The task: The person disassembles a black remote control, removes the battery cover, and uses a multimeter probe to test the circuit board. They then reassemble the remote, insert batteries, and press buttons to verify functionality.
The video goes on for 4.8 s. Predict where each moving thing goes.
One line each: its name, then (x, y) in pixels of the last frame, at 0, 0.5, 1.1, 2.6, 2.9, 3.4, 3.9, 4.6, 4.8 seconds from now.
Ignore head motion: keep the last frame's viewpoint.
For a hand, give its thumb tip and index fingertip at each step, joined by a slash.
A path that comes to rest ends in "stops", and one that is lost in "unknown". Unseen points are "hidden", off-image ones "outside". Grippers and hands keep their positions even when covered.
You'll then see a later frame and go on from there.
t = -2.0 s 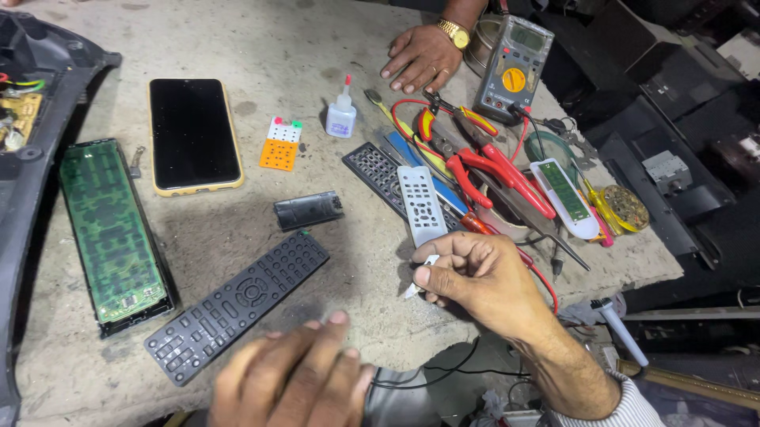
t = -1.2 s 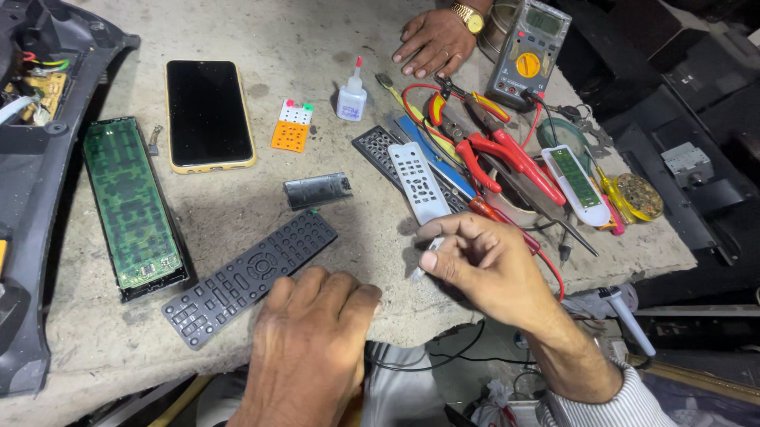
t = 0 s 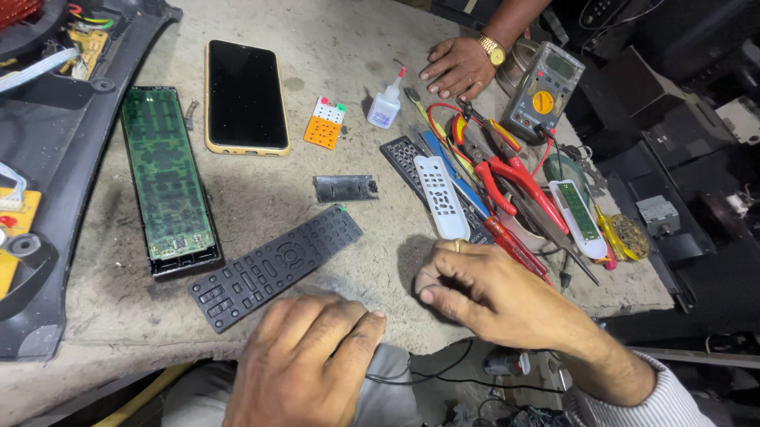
black rubber remote keypad: (277, 267) (287, 263) (298, 283) (303, 283) (304, 283) (298, 283) (292, 281) (295, 275) (295, 275)
small thin metal blade: hidden (445, 278) (445, 278) (445, 278) (445, 278) (445, 278) (442, 277) (428, 329) (431, 259)
left hand: (371, 342)/(381, 307) (356, 262)/(339, 224) (370, 315)/(359, 284) (378, 321)/(366, 293) (378, 319)/(366, 294) (369, 314)/(359, 288) (359, 317)/(354, 291) (419, 345)/(405, 339) (392, 328)/(377, 326)
right hand: (427, 299)/(433, 294) (377, 207)/(381, 200) (394, 242)/(398, 235) (384, 255)/(387, 242) (385, 251)/(384, 241) (475, 230)/(472, 222) (451, 282)/(459, 267) (430, 336)/(425, 324) (448, 270)/(440, 262)

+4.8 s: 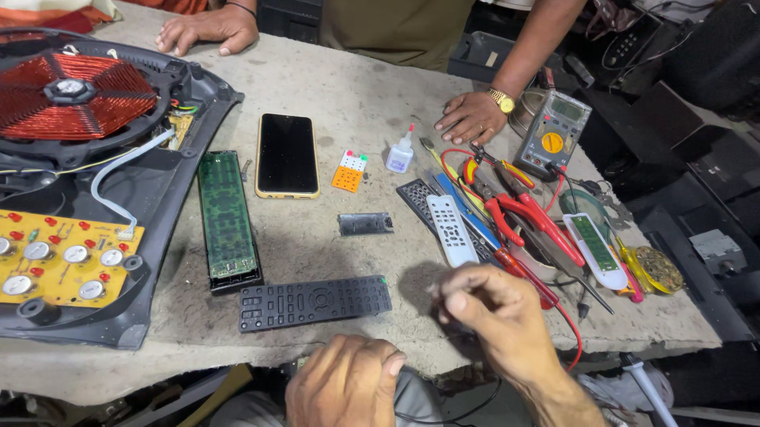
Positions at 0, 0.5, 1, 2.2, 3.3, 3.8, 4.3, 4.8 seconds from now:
small thin metal blade: (437, 292) (405, 263) (401, 272) stops
left hand: (399, 355)/(385, 352) (404, 349)/(386, 314) (404, 350)/(384, 318) stops
right hand: (454, 302)/(449, 295) (406, 271)/(401, 262) (403, 278)/(403, 265) (402, 279)/(403, 267) (403, 286)/(405, 275) stops

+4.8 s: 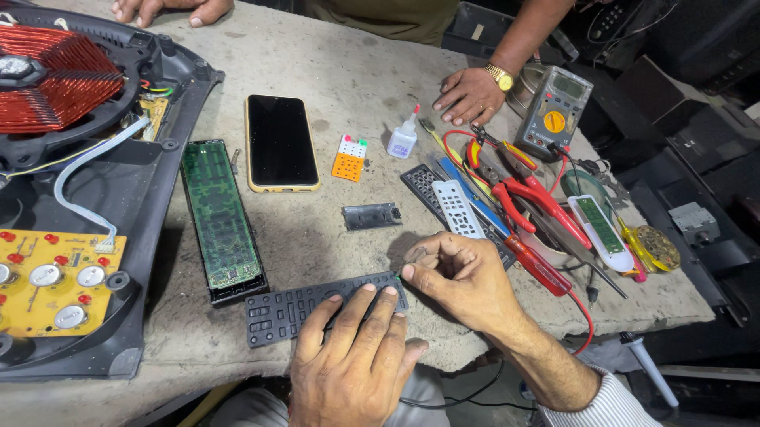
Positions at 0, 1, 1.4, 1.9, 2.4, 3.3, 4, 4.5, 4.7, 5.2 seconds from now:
small thin metal blade: (408, 267) (454, 384) (480, 355) (407, 242) (405, 257) stops
left hand: (421, 346)/(396, 316) (434, 385)/(430, 374) (428, 400)/(416, 403) (418, 346)/(394, 312) (426, 351)/(397, 313) stops
right hand: (407, 274)/(409, 262) (461, 411)/(473, 393) (487, 360)/(478, 352) (406, 251)/(402, 222) (404, 267)/(402, 242) stops

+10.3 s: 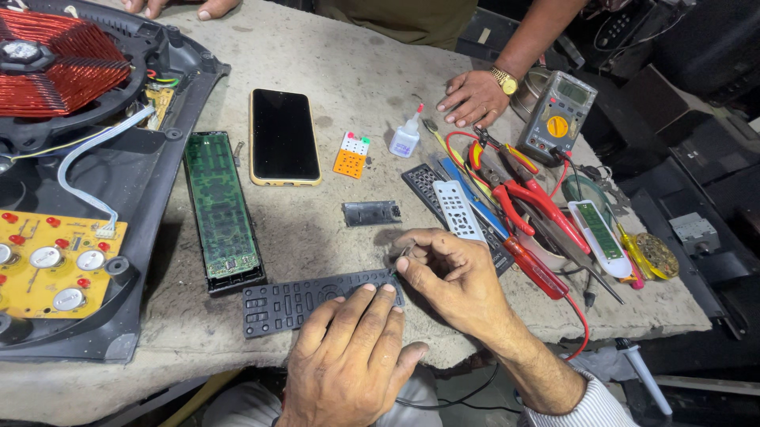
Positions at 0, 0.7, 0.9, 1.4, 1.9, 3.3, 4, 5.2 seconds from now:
small thin metal blade: (401, 257) (400, 257) (400, 256) (403, 255) (400, 254) (402, 253) (460, 251) hidden
left hand: (423, 350)/(394, 310) (420, 350)/(393, 309) (420, 349)/(393, 310) (421, 349)/(394, 309) (420, 349)/(393, 308) (423, 348)/(396, 307) (418, 346)/(395, 306) (360, 288)/(355, 253)
right hand: (403, 267)/(400, 247) (401, 266)/(398, 248) (401, 266)/(398, 248) (401, 264)/(400, 242) (401, 264)/(399, 244) (402, 263)/(399, 244) (475, 254)/(503, 220) (481, 290)/(492, 285)

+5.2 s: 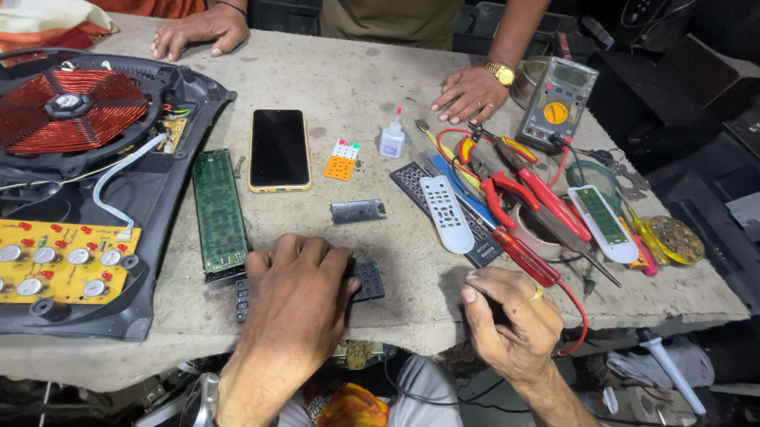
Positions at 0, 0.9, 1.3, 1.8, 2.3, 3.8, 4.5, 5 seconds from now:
long dark metal file: (566, 238) (566, 238) (566, 238) (566, 238) (568, 246) (513, 204) (509, 199) (520, 206)
left hand: (350, 287)/(346, 255) (356, 291)/(357, 265) (363, 290)/(361, 266) (352, 297)/(355, 264) (337, 303)/(334, 279) (362, 293)/(354, 271) (360, 293)/(354, 272) (361, 304)/(359, 274)
right hand: (468, 284)/(477, 278) (463, 291)/(470, 281) (465, 286)/(473, 279) (532, 285)/(535, 276) (573, 267)/(577, 257) (511, 220)/(501, 196) (521, 236)/(520, 228) (562, 214)/(565, 202)

